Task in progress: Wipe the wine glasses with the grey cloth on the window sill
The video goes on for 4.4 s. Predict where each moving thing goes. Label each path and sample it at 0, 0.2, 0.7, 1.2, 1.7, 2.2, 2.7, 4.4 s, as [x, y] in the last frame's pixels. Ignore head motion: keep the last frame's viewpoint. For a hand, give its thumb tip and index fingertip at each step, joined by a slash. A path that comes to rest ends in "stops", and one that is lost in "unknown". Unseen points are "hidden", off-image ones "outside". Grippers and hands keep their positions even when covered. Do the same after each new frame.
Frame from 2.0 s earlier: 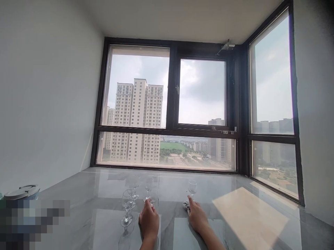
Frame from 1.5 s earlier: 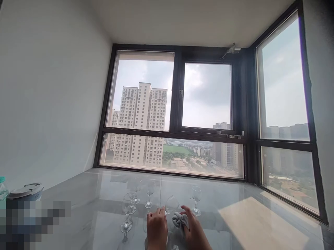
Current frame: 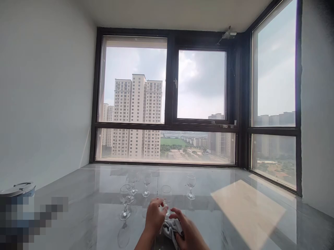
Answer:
grey cloth: [172, 228] [167, 230] [171, 227] [171, 228] [165, 234] [174, 221] [186, 211] [167, 239]
clear wine glass: [166, 197] [167, 201] [176, 208] [167, 200] [166, 199] [177, 194] [192, 191] [192, 188]
clear wine glass: [125, 200] [125, 200] [125, 200] [125, 200] [125, 200] [127, 198] [127, 198] [141, 200]
left hand: [164, 206]/[165, 206] [156, 204]/[159, 204] [166, 211]/[172, 215] [164, 217]/[167, 214] [136, 211]/[135, 205] [128, 208]/[125, 200] [128, 208]/[127, 202] [134, 211]/[137, 202]
right hand: [179, 238]/[170, 210] [177, 242]/[165, 212] [176, 236]/[165, 212] [179, 237]/[166, 212] [173, 243]/[160, 216] [182, 232]/[172, 208] [193, 216]/[187, 200] outside/[169, 216]

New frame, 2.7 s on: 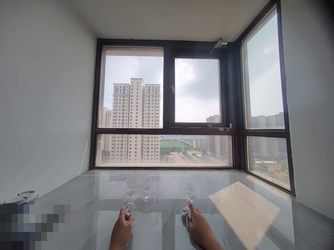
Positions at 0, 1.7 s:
grey cloth: [186, 215] [167, 238]
clear wine glass: [128, 203] [142, 205]
left hand: [129, 213]/[128, 207] [136, 216]/[138, 207]
right hand: [193, 219]/[186, 203] outside/[168, 217]

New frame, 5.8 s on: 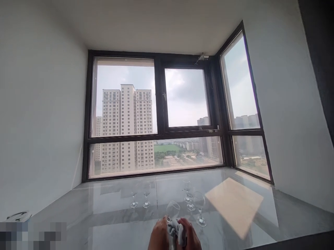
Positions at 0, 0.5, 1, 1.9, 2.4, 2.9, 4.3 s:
grey cloth: hidden [184, 221] [184, 231] [182, 228] [182, 228] [185, 225] [187, 224]
clear wine glass: [173, 211] [168, 217] [172, 197] [175, 192] stops
clear wine glass: [146, 194] [146, 194] [146, 194] [146, 194] [147, 192] [165, 198] [169, 205]
left hand: [168, 228]/[171, 219] [164, 225]/[166, 221] [173, 207]/[173, 207] [151, 197]/[146, 194] [150, 200]/[146, 195] [164, 210]/[169, 204] [165, 212]/[167, 215]

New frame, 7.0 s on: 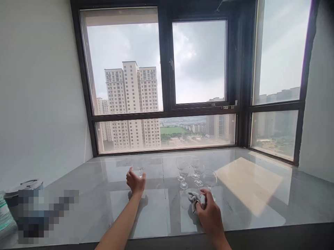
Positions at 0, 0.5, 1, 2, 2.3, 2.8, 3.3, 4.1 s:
grey cloth: [196, 199] [195, 201] [194, 201] [215, 201] [233, 198] stops
clear wine glass: [138, 172] [146, 173] [182, 190] [175, 186] [174, 188] [189, 192] [163, 177] [143, 168]
left hand: [141, 172]/[132, 167] [149, 176]/[152, 173] [172, 195]/[178, 188] [174, 191]/[172, 199] [176, 194]/[173, 201] [192, 205]/[187, 207] [164, 187]/[161, 190] [142, 175]/[141, 175]
right hand: [199, 201]/[199, 191] [198, 202]/[197, 192] [196, 202]/[196, 193] [217, 200]/[221, 192] [238, 196]/[239, 187] [237, 197]/[236, 188] stops

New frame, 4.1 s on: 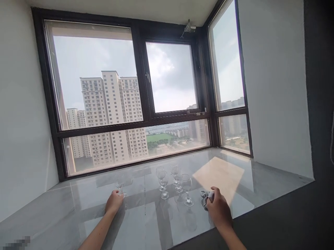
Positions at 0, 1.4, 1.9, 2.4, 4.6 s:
clear wine glass: [164, 184] [124, 197] [118, 198] stops
left hand: [121, 194]/[120, 194] [128, 217]/[129, 216] [121, 217]/[121, 208] [152, 204]/[154, 197] [160, 236]/[161, 226]

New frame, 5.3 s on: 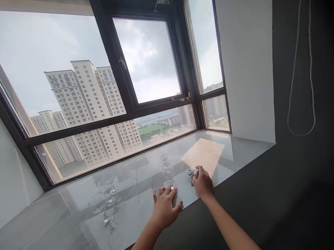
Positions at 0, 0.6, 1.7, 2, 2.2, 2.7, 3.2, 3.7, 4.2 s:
clear wine glass: [166, 167] [166, 167] [166, 167] [167, 165] [166, 166] [149, 181] [131, 186] stops
clear wine glass: [169, 177] [137, 174] [128, 175] stops
left hand: [181, 201]/[177, 187] [148, 190]/[145, 184] [165, 185]/[165, 177] [174, 181]/[173, 175] [174, 183]/[172, 178] [158, 201]/[155, 193] [142, 200]/[138, 196] [173, 179]/[169, 171] [172, 174]/[171, 172]

